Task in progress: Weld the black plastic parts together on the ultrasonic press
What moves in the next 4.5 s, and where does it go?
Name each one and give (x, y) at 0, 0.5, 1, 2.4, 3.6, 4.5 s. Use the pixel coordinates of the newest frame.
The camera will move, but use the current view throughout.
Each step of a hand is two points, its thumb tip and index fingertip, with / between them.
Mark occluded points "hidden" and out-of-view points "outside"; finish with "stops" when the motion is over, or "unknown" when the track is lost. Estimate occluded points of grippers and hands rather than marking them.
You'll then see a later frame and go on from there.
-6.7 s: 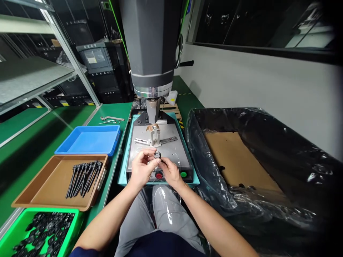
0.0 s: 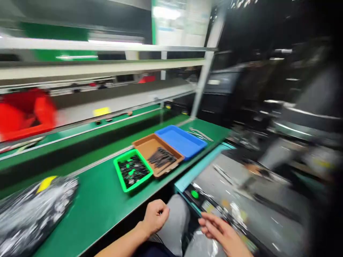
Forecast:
clear plastic film sheet: (220, 225) (230, 224) (225, 221) (263, 181) (252, 193) (252, 193)
left hand: (167, 208)/(165, 218) (203, 183)/(202, 184) (210, 176)/(206, 175) (244, 143)/(241, 140) unknown
right hand: (212, 223)/(206, 218) (289, 247)/(291, 245) (276, 229)/(276, 229) outside outside outside

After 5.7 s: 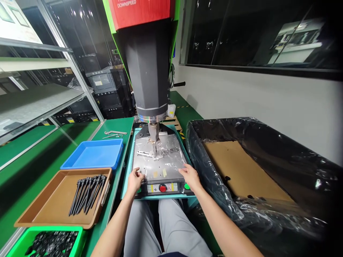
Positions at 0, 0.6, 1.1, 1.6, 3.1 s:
black plastic rod with cap: (157, 143) (157, 143) (157, 143) (157, 143) (159, 166)
clear plastic film sheet: (160, 158) (159, 168) (164, 201) (167, 196) (159, 195)
left hand: (145, 174)/(140, 168) (139, 190)/(137, 189) (140, 229)/(140, 221) (145, 231)/(143, 224) (147, 187)/(148, 178)
right hand: (179, 169)/(181, 164) (181, 179)/(181, 179) (191, 218)/(190, 212) (191, 207)/(194, 203) (158, 168)/(154, 161)

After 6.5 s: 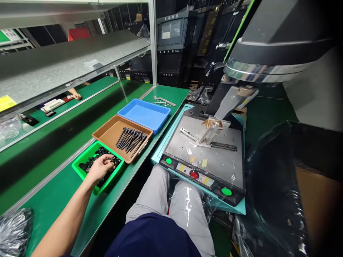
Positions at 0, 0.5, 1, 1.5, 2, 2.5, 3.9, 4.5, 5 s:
small black plastic cap: (112, 161) (158, 180) (187, 175) (183, 180) (187, 179) (192, 176) (219, 120) stops
black plastic rod: hidden hidden hidden (188, 191) (189, 191) (192, 187) (215, 127) stops
left hand: (115, 164)/(114, 159) (157, 176)/(160, 176) (185, 176)/(185, 171) (182, 180)/(181, 175) (185, 180)/(184, 175) (192, 183)/(192, 173) (194, 146)/(192, 140) (189, 148)/(189, 145) (178, 146)/(178, 144)

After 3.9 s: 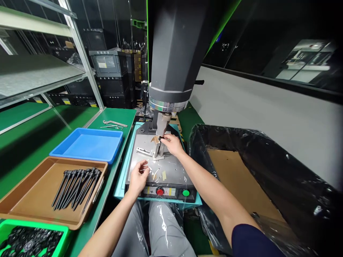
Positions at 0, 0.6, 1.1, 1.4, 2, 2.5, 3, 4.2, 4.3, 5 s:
clear plastic film sheet: (161, 194) (161, 191) (160, 192) (160, 191) (159, 167) (158, 146) (157, 146) (158, 158) stops
left hand: (150, 168)/(147, 161) (147, 171)/(146, 168) (137, 172)/(137, 169) (140, 167)/(137, 165) (139, 151)/(133, 150) (140, 130)/(134, 128) (140, 127)/(135, 126) (121, 166)/(118, 163) (128, 186)/(123, 178) (132, 190)/(125, 180)
right hand: (161, 139)/(160, 138) (161, 139)/(161, 139) (175, 148)/(175, 145) (181, 169)/(184, 168) (183, 150)/(186, 148) (178, 129)/(181, 128) (174, 127)/(175, 127) (193, 181)/(196, 174) unknown

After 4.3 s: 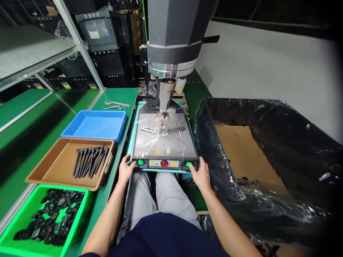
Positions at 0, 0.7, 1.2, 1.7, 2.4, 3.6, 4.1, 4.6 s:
clear plastic film sheet: (162, 136) (162, 136) (162, 136) (162, 136) (165, 151) (163, 174) (161, 172) (161, 172)

